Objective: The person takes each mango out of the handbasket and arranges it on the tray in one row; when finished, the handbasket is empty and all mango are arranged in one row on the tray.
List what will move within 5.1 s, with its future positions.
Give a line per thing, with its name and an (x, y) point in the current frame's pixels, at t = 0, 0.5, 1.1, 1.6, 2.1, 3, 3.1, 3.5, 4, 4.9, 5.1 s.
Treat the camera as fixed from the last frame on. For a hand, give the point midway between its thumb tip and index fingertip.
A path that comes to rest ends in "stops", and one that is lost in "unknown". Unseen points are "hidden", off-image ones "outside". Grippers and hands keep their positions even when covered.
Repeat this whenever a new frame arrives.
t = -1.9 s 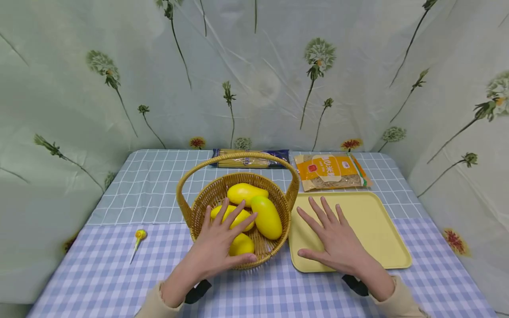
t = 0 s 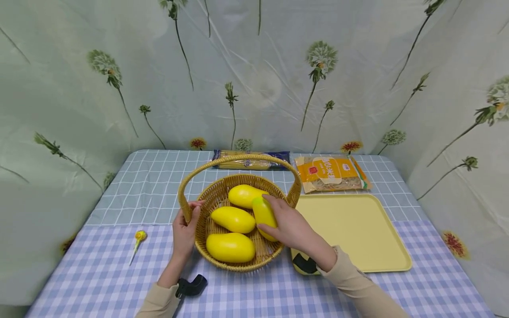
yellow mango with a greenish tip: (266, 218) (264, 218) (260, 217) (259, 219) (261, 220) (274, 218) (278, 218) (298, 217) (314, 216) (307, 226) (306, 226)
right hand: (259, 211) (257, 213) (254, 216) (252, 215) (254, 217) (275, 220) (280, 221) (301, 219) (318, 216) (306, 216) (305, 217)

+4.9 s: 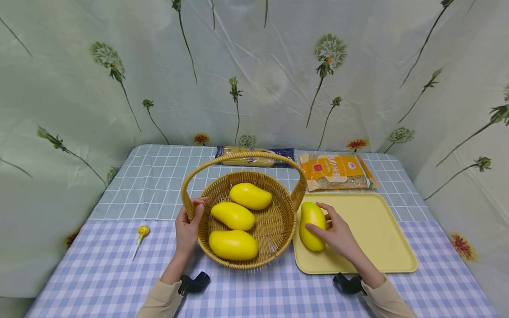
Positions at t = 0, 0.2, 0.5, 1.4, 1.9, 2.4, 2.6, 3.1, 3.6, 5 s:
right hand: (310, 215) (309, 216) (310, 217) (317, 213) (312, 216) (266, 222) (251, 223) (233, 232) (230, 237) (234, 243)

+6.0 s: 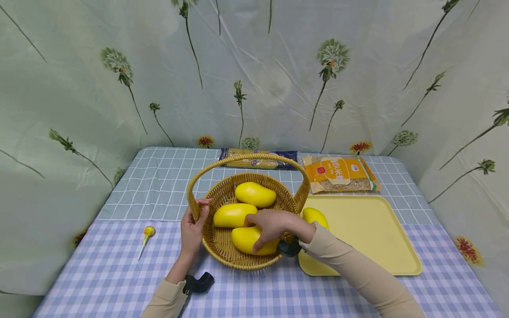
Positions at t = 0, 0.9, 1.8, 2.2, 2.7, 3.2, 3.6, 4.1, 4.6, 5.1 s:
yellow mango: (254, 240) (253, 228) (269, 218) (295, 218) (324, 215) (344, 213) (344, 218) (340, 222) stops
right hand: (246, 241) (245, 227) (269, 220) (299, 220) (330, 217) (348, 211) (348, 213) (344, 217) stops

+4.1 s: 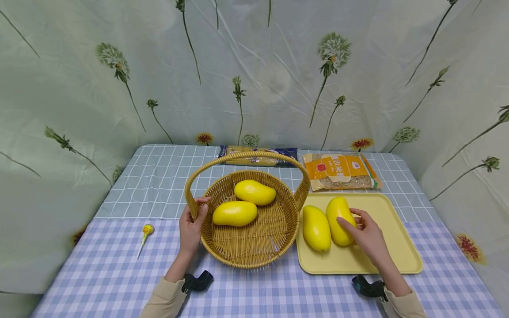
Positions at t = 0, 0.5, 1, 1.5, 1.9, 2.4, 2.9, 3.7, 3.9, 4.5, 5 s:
right hand: (344, 215) (344, 217) (344, 217) (348, 216) (352, 214) (328, 212) (282, 214) (234, 207) (232, 208) (227, 212) (230, 216)

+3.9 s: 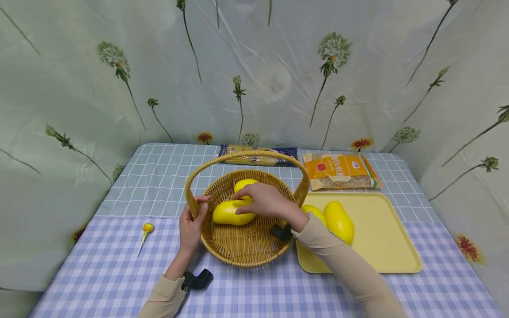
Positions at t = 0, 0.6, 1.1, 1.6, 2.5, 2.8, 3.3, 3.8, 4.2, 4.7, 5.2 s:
yellow mango: (235, 213) (234, 214) (238, 218) (239, 222) (247, 222) (250, 221) (251, 217) (252, 213) (258, 209) (277, 208) (312, 207)
right hand: (231, 207) (227, 211) (229, 215) (230, 220) (237, 220) (240, 219) (245, 215) (248, 212) (256, 209) (279, 211) (317, 207)

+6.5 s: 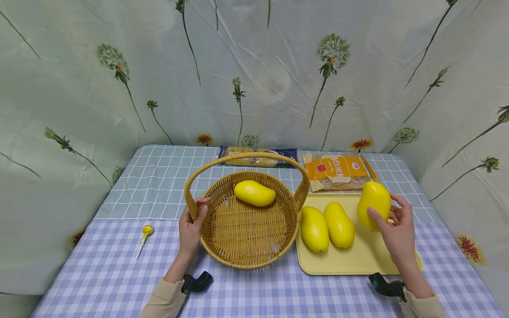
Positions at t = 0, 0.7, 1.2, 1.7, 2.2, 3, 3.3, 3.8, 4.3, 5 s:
yellow mango: (374, 206) (368, 217) (367, 222) stops
right hand: (382, 203) (375, 211) (373, 217) (372, 219) (372, 219) (379, 216) (372, 216) (332, 218) (292, 217) (250, 198)

